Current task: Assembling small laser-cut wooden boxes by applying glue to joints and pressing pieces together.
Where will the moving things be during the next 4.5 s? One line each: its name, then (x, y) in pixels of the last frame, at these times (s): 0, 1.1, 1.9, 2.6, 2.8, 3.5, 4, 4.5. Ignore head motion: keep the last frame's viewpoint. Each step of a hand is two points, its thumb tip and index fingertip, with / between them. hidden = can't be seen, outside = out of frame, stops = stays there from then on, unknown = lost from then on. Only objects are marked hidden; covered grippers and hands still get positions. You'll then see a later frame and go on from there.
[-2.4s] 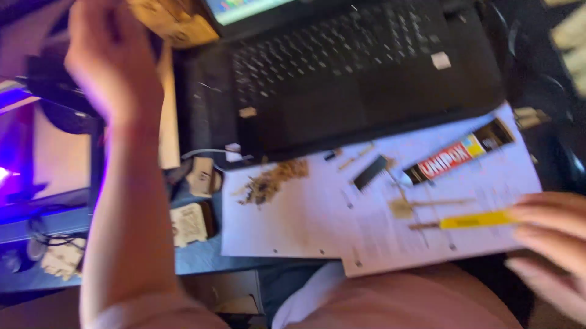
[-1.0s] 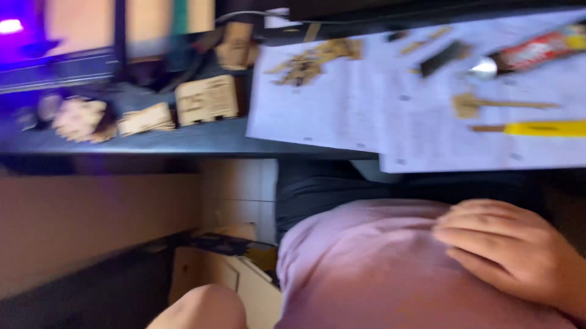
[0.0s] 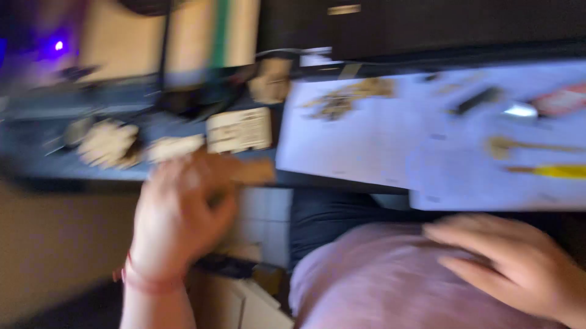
yellow craft knife: (560, 171) (567, 174) (407, 159) (419, 147) (419, 146) (416, 145) (419, 148) (422, 147)
slotted rectangular wooden plate: (240, 171) (379, 135) stops
left hand: (227, 190)/(254, 169) (352, 124)/(357, 142) (358, 123)/(353, 142) stops
right hand: (442, 261)/(429, 228) (561, 182)/(562, 164) (445, 181)/(415, 161) (462, 170)/(429, 146) (464, 170)/(430, 145) (462, 172)/(426, 147) (463, 172)/(431, 149) (468, 174)/(437, 147)

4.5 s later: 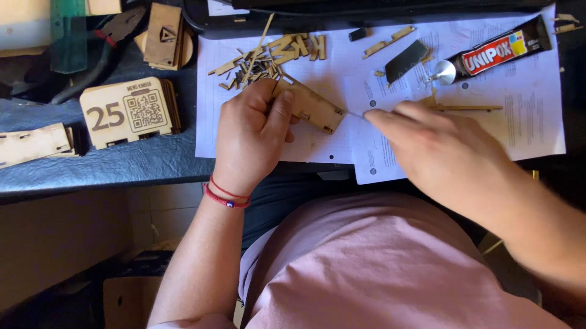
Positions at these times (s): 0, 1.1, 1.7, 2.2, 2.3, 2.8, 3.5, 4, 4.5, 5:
yellow craft knife: (357, 115) (340, 105) (356, 119) (358, 119) (364, 120) (398, 125) (457, 133) (412, 143) (390, 139) (367, 134)
slotted rectangular wooden plate: (309, 104) (301, 108) (306, 111) (305, 110) (304, 110) (313, 116) (474, 170) (475, 132) (345, 155) (345, 155)
left hand: (287, 94)/(286, 116) (286, 94)/(279, 120) (287, 95)/(285, 117) (286, 93)/(283, 118) (282, 90)/(279, 118) (280, 95)/(285, 117) (349, 143)/(355, 127) (308, 103)/(313, 110) (35, 175)/(16, 129) (48, 175)/(38, 135)
right hand: (403, 142)/(372, 115) (384, 130)/(351, 104) (403, 144)/(369, 118) (404, 145)/(372, 120) (403, 146)/(372, 127) (392, 161)/(360, 141) (423, 143)/(424, 130) (418, 122)/(407, 124) unknown

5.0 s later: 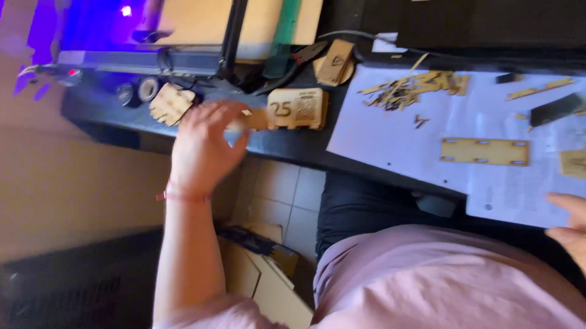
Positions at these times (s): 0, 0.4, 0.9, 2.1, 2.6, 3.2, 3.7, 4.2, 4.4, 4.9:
yellow craft knife: (493, 166) (472, 158) hidden (396, 147) (400, 148) (395, 150) hidden hidden hidden outside
slotted rectangular wooden plate: (244, 119) (382, 131) (386, 135) (384, 136) (384, 137) (384, 138) (384, 138) (391, 133) (408, 145) (481, 197)
left hand: (243, 135)/(249, 110) (369, 142)/(388, 116) (376, 146)/(387, 121) (374, 150)/(385, 122) (374, 150)/(385, 123) (377, 151)/(386, 124) (377, 151)/(385, 124) (389, 148)/(383, 112) (401, 161)/(370, 105) (468, 214)/(465, 188)
right hand: (548, 233)/(543, 199) (489, 176)/(482, 162) (473, 142)/(455, 136) (430, 158)/(425, 157) (438, 157)/(435, 159) (431, 159)/(428, 160) (428, 158)/(423, 156) unknown

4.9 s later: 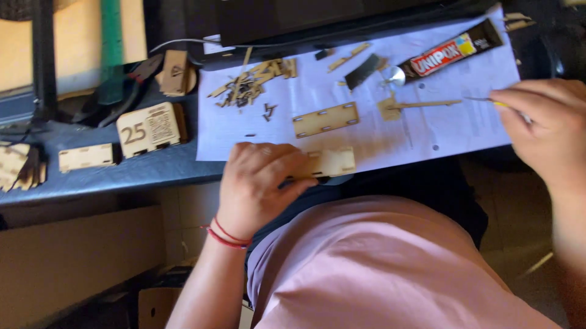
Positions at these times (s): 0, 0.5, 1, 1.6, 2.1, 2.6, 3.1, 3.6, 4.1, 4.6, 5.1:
yellow craft knife: (501, 104) (481, 105) (499, 102) stops
slotted rectangular wooden plate: (325, 120) (325, 120) (325, 120) (325, 120) (325, 120) (325, 120) (325, 120) (325, 120) (309, 104) (316, 101) (316, 101)
slotted rectangular wooden plate: (320, 163) (341, 150) (356, 147) (334, 138) (334, 136) (329, 138) (327, 133) stops
left hand: (316, 180)/(304, 159) (340, 166)/(327, 147) (308, 143)/(308, 112) (298, 123)/(298, 98) (287, 124)/(285, 104) (283, 147)/(290, 140) (305, 147)/(303, 137) (296, 128)/(289, 106) (274, 98)/(275, 111) (281, 100)/(284, 93) (298, 135)/(297, 129)
right hand: (500, 95)/(492, 93) (494, 108)/(473, 100) (387, 148)/(384, 128) (361, 138)/(357, 120) (365, 136)/(365, 127) (359, 134)/(359, 127) (356, 128)/(347, 127) (464, 65)/(456, 43) (467, 80)/(467, 64) (463, 67)/(449, 43) (455, 66)/(434, 48)

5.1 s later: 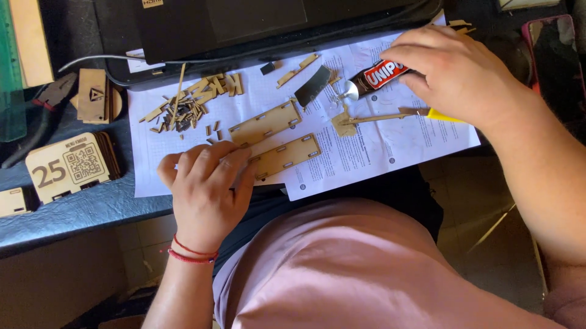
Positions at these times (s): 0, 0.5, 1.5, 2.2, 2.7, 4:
thin wooden glue stick: (376, 118) (376, 118) (375, 124) (372, 132) (361, 120) (357, 109)
left hand: (250, 159)/(248, 153) (255, 165)/(251, 154) (366, 79)/(362, 87) (367, 83)/(363, 82) stops
right hand: (406, 75)/(385, 57) (397, 97)/(392, 88) (396, 128)/(383, 123) (385, 149)/(371, 133) (370, 137)/(365, 121) (375, 115)/(364, 111)

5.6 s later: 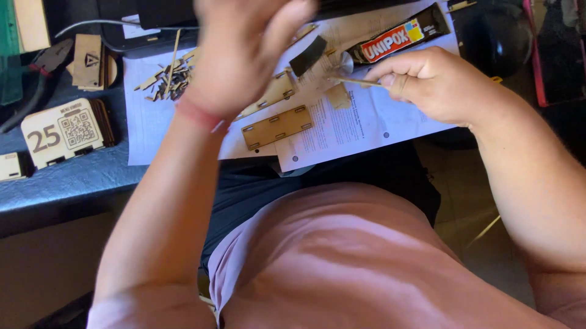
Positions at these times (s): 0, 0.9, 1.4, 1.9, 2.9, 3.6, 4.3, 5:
slotted rectangular wooden plate: (277, 127) (282, 122) (288, 85) (312, 78) (324, 95) (331, 106) (331, 114) (328, 120)
thin wooden glue stick: (368, 83) (393, 39) outside (390, 22) (377, 80) (386, 83) (369, 101) (374, 100)
right hand: (382, 83)/(365, 84) (420, 41)/(394, 42) outside (438, 28)/(410, 15) (434, 84)/(398, 78) (431, 89)/(399, 83) (415, 108)/(379, 98) (422, 110)/(387, 101)

